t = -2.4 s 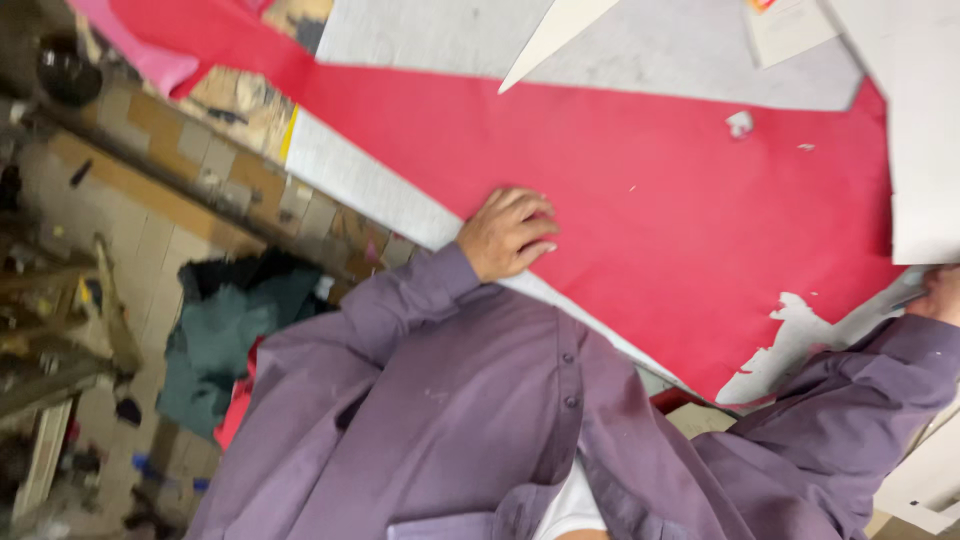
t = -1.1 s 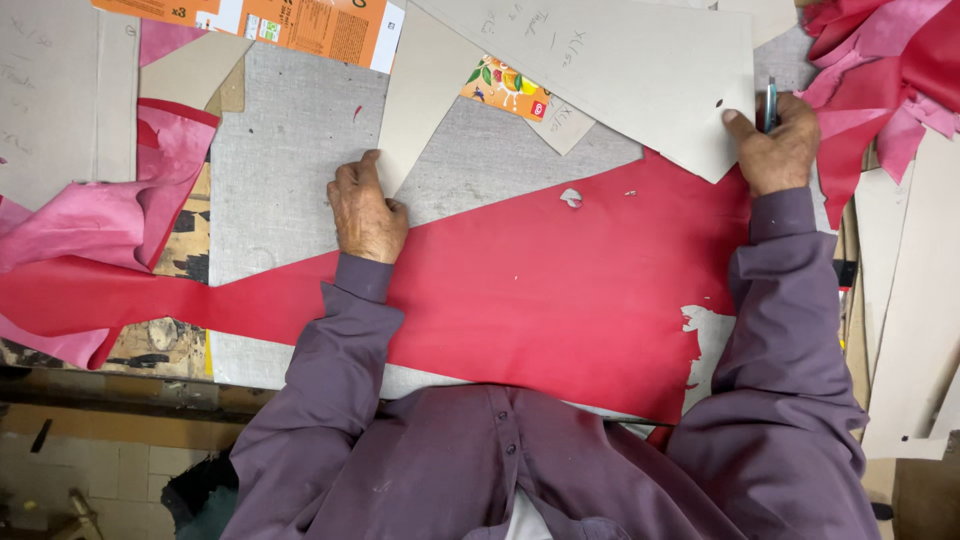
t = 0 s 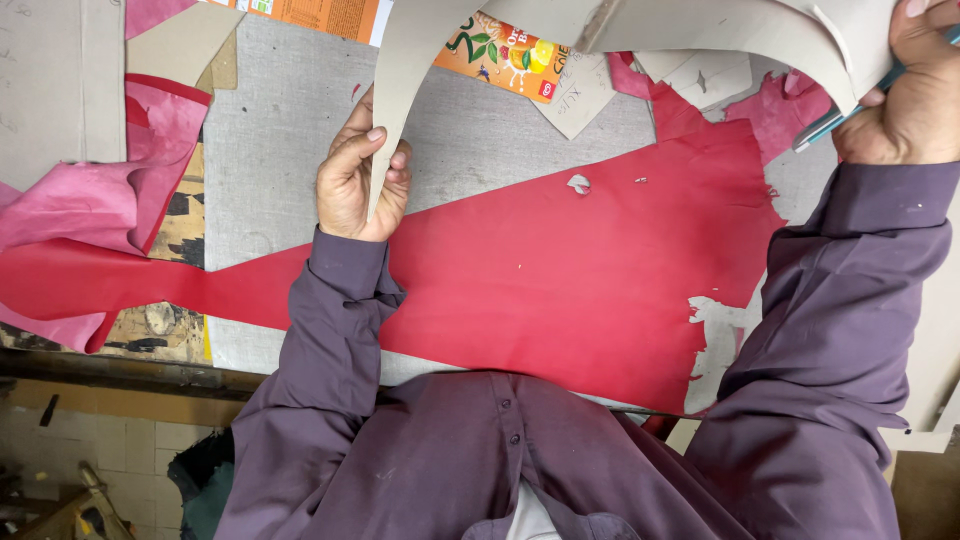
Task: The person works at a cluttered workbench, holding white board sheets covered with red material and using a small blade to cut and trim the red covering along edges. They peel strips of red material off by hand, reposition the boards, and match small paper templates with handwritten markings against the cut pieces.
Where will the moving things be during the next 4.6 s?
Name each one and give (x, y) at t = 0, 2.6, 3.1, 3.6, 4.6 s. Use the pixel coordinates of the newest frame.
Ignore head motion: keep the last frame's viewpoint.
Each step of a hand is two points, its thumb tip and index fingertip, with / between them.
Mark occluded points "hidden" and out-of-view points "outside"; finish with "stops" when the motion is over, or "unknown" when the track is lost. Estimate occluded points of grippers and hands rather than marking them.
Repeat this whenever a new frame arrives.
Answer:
tapered card template with hole: (735, 27) (624, 103) stops
pointed card template: (413, 45) (398, 61) stops
long rectangular card template: hidden hidden hidden (553, 291) (491, 321)
teal-handled cutting knife: (847, 108) hidden hidden (649, 340) (668, 405)
left hand: (380, 135)/(389, 80) (452, 288)/(439, 263) (448, 293)/(436, 269) (347, 334)/(392, 262) (240, 324)/(263, 292)

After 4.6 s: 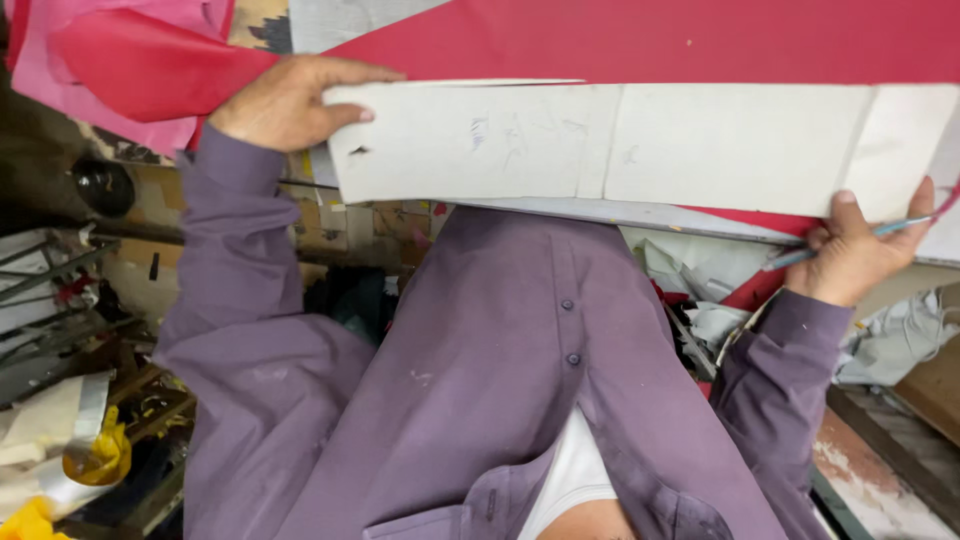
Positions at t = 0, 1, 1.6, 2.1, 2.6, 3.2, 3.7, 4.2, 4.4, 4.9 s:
tapered card template with hole: outside outside outside outside outside outside outside (825, 40) (789, 68) (770, 87)
long rectangular card template: (630, 143) (617, 118) outside outside outside outside outside stops
teal-handled cutting knife: (855, 240) (846, 233) (941, 23) outside outside outside outside (802, 158) (772, 178) (749, 196)
thin card sliver: hidden hidden hidden hidden hidden hidden outside (743, 50) (703, 81) (662, 59)
left hand: (368, 114)/(391, 74) (362, 70)/(358, 41) outside outside outside outside outside (719, 85)/(722, 75) (690, 105)/(694, 104) (665, 84)/(667, 87)
right hand: (843, 199)/(934, 188) (850, 187)/(900, 173) outside outside outside outside outside (809, 107)/(852, 82) (772, 130)/(817, 110) (738, 156)/(793, 135)

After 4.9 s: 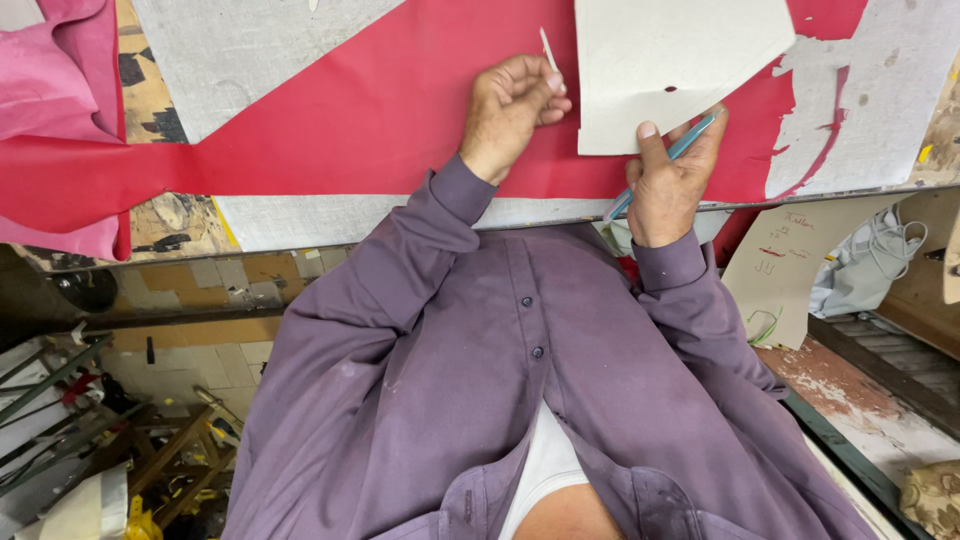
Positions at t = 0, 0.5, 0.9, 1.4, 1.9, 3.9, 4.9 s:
tapered card template with hole: (667, 52) (660, 82) (672, 148) (597, 116) (582, 119) (613, 109) (629, 95)
teal-handled cutting knife: (665, 162) (709, 186) (745, 171) (791, 152) (839, 133) hidden outside
thin card sliver: (549, 52) (198, 114) hidden hidden hidden hidden hidden
left hand: (558, 75)/(562, 77) (238, 150)/(171, 150) (260, 186)/(224, 159) (258, 183)/(221, 153) (286, 200)/(284, 171) (393, 48)/(369, 27) (400, 175)/(379, 135)
right hand: (643, 127)/(689, 96) (690, 164)/(703, 118) (817, 157)/(821, 135) (784, 118)/(772, 102) (772, 124)/(820, 109) unknown

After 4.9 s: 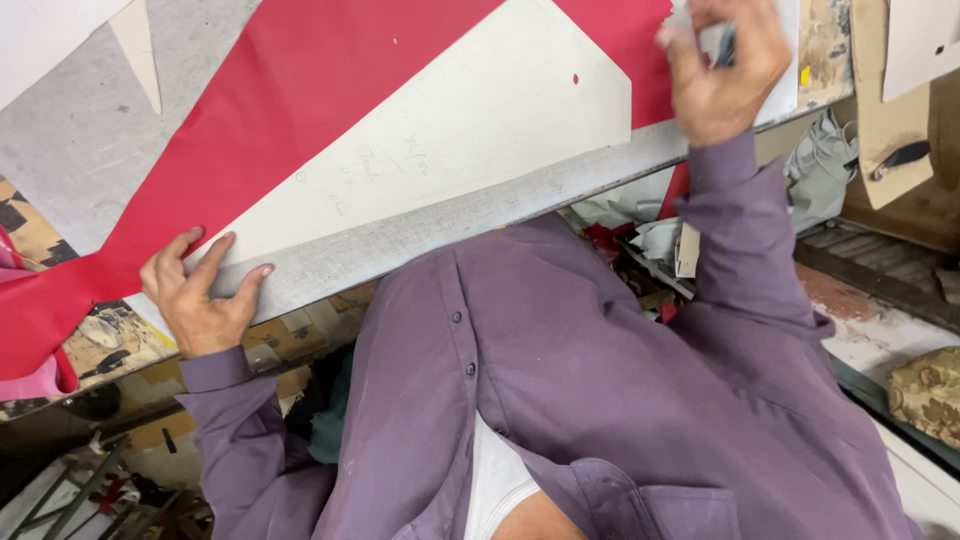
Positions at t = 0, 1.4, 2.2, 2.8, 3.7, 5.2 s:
tapered card template with hole: (458, 135) (475, 91) (473, 124) (461, 132) (460, 106) (429, 131)
teal-handled cutting knife: (726, 48) (660, 115) (657, 136) (651, 143) (647, 141) outside
left hand: (268, 269)/(231, 243) (289, 225)/(265, 209) (327, 235)/(293, 209) (319, 238)/(279, 210) (346, 220)/(301, 191) (597, 111)/outside
right hand: (650, 68)/(676, 49) (625, 100)/(637, 86) (622, 124)/(637, 107) (622, 118)/(629, 109) (621, 116)/(629, 105) outside

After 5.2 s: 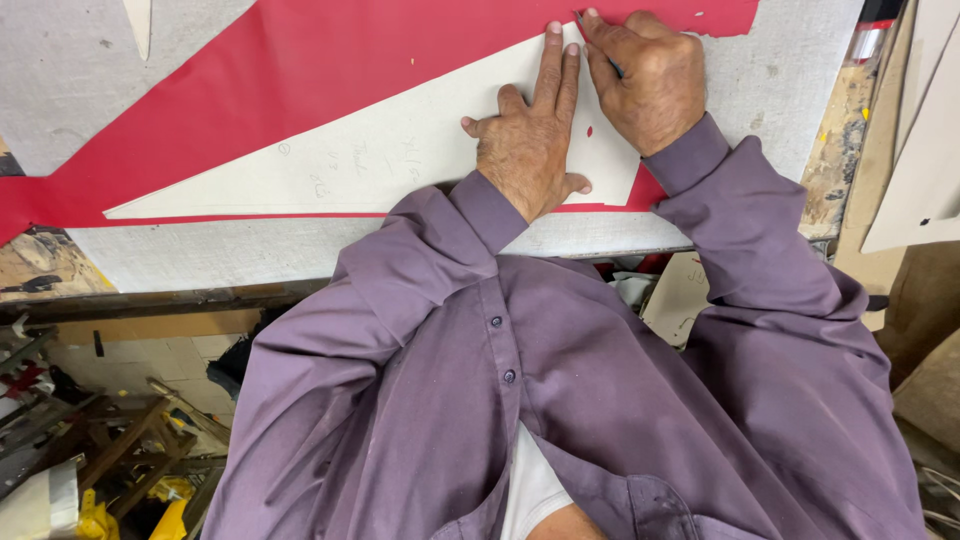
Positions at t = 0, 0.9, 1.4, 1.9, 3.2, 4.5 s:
teal-handled cutting knife: (603, 52) (681, 227) (642, 168) (617, 262) (606, 200) (616, 202)
left hand: (578, 196)/(568, 51) (581, 188)/(564, 55) (580, 188)/(578, 56) (587, 193)/(578, 54) (189, 223)/(166, 210) (222, 221)/(193, 201)
right hand: (596, 47)/(589, 15) (688, 235)/(689, 229) (634, 176)/(649, 156) (616, 250)/(621, 233) (568, 204)/(604, 162) (580, 200)/(614, 161)

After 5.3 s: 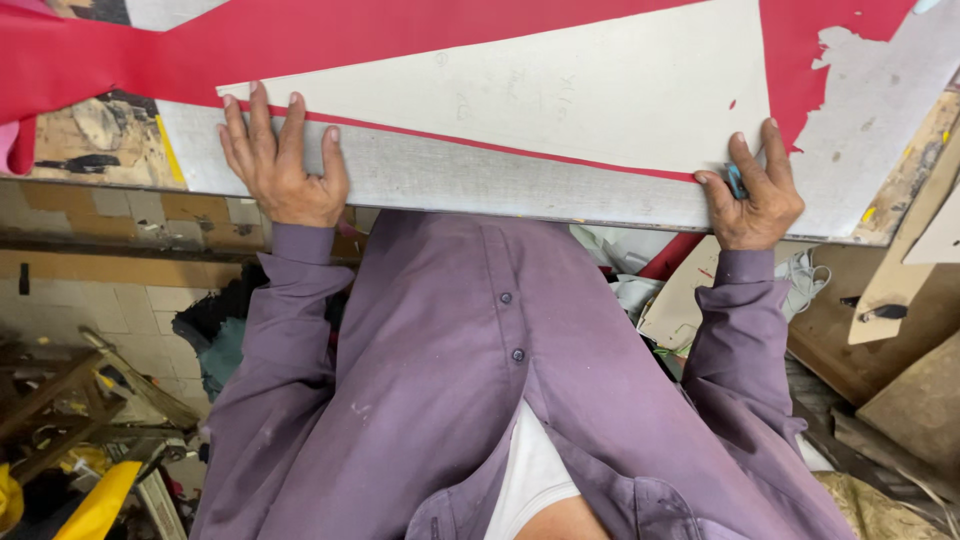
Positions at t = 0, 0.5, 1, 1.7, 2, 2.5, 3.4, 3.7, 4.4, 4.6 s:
tapered card template with hole: (578, 90) (595, 84) (572, 86) (577, 96) (582, 90) (535, 71) (524, 53) (543, 50) (561, 80) (538, 112)
teal-handled cutting knife: (735, 180) (739, 176) (739, 170) (763, 174) (763, 53) (180, 61) (244, 51) (317, 44) (471, 38) (513, 42)
left hand: (330, 130)/(299, 99) (336, 116)/(298, 80) (335, 114)/(298, 76) (337, 120)/(307, 101) (343, 105)/(305, 93) (338, 105)/(295, 93) (336, 108)/(287, 88) (347, 98)/(290, 92) (345, 117)/(293, 110) (338, 132)/(288, 118)
right hand: (691, 174)/(739, 138) (704, 173)/(737, 139) (701, 168)/(739, 134) (731, 172)/(772, 144) (753, 84)/(757, 55) (204, 53)/(186, 46) (274, 46)/(252, 43) (342, 38)/(330, 39) (505, 34)/(490, 33) (540, 37)/(528, 35)

